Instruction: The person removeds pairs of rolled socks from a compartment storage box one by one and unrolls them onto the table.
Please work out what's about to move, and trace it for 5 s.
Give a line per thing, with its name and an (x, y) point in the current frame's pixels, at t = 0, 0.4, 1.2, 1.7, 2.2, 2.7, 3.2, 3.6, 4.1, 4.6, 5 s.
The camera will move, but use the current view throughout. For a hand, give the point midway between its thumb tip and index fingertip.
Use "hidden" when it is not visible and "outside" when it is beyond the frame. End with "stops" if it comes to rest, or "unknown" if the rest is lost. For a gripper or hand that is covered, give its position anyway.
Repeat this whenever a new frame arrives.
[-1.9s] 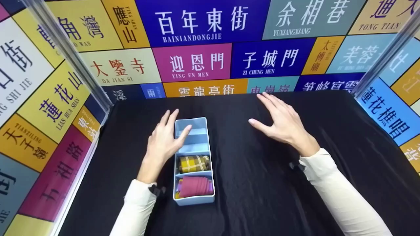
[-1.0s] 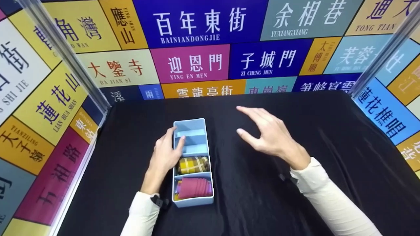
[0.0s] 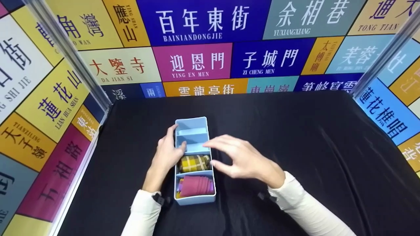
pair of pink socks with purple cuffs and yellow toes: (196, 186) (196, 186) (193, 186) (192, 187) (192, 186) (195, 185) (202, 173) (223, 159) (239, 163) stops
left hand: (186, 130) (186, 130) (186, 130) (186, 130) (186, 131) (186, 130) (186, 131) (186, 131) (186, 129) (208, 136) (239, 171)
right hand: (212, 151) (205, 165) (203, 184) (207, 185) (206, 184) (203, 178) (212, 170) (230, 157) (246, 159) (247, 155) (248, 154)

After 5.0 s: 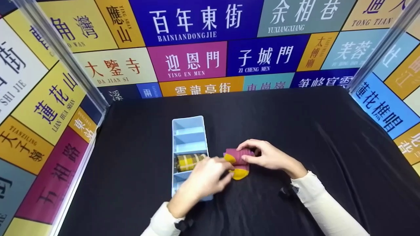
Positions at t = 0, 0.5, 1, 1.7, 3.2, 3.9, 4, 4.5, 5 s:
left hand: (237, 168) (241, 174) (241, 173) (241, 175) stops
right hand: (245, 152) (243, 152) (243, 146) (244, 143) (239, 136) (239, 134) (239, 133) stops

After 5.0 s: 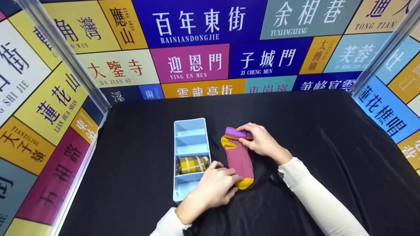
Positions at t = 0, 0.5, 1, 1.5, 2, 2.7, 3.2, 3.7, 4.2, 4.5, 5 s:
pair of pink socks with purple cuffs and yellow toes: (238, 157) (239, 156) (238, 155) (238, 155) (238, 154) (239, 153) (239, 152) (238, 152) (238, 150) stops
right hand: (242, 133) (243, 130) (244, 128) (245, 126) (247, 124) (247, 124) (247, 120) (247, 120) (254, 114) (253, 115) (263, 115)

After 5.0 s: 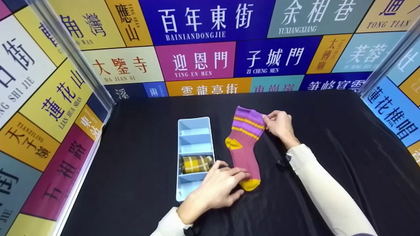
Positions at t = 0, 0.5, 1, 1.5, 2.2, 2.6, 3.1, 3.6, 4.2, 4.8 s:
pair of pink socks with purple cuffs and yellow toes: (243, 149) (246, 146) (246, 148) (250, 149) (254, 151) (254, 153) (252, 146) stops
left hand: (250, 180) (249, 180) (249, 181) (248, 180) (248, 184) (250, 186) (251, 181) (212, 138) (192, 133) (191, 135)
right hand: (268, 115) (272, 118) (256, 151) (268, 153) (273, 158) (270, 161) (268, 155) (250, 156) (221, 159) (203, 164)

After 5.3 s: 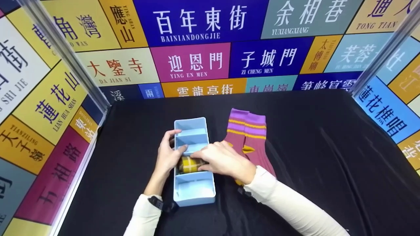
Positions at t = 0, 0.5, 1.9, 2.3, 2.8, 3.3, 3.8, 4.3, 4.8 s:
pair of yellow and brown plaid socks: (190, 164) (189, 163) (192, 161) (201, 148) (229, 143) (257, 144) (284, 150) (291, 161) (292, 163)
left hand: (188, 136) (188, 136) (188, 137) (186, 139) (186, 135) (184, 138) (185, 138) (188, 133) (257, 165)
right hand: (201, 162) (202, 163) (201, 161) (209, 147) (234, 141) (261, 142) (288, 145) (295, 156) (295, 161)

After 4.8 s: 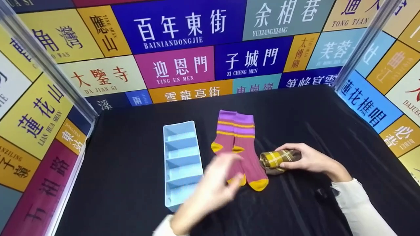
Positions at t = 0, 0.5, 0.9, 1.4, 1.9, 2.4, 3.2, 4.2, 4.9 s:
left hand: (245, 164) (279, 177) (280, 175) (283, 178) (282, 182) (281, 184) (282, 188) stops
right hand: (283, 157) (282, 154) (283, 152) (281, 152) (280, 148) (280, 142) (274, 142) (277, 133) (281, 129)

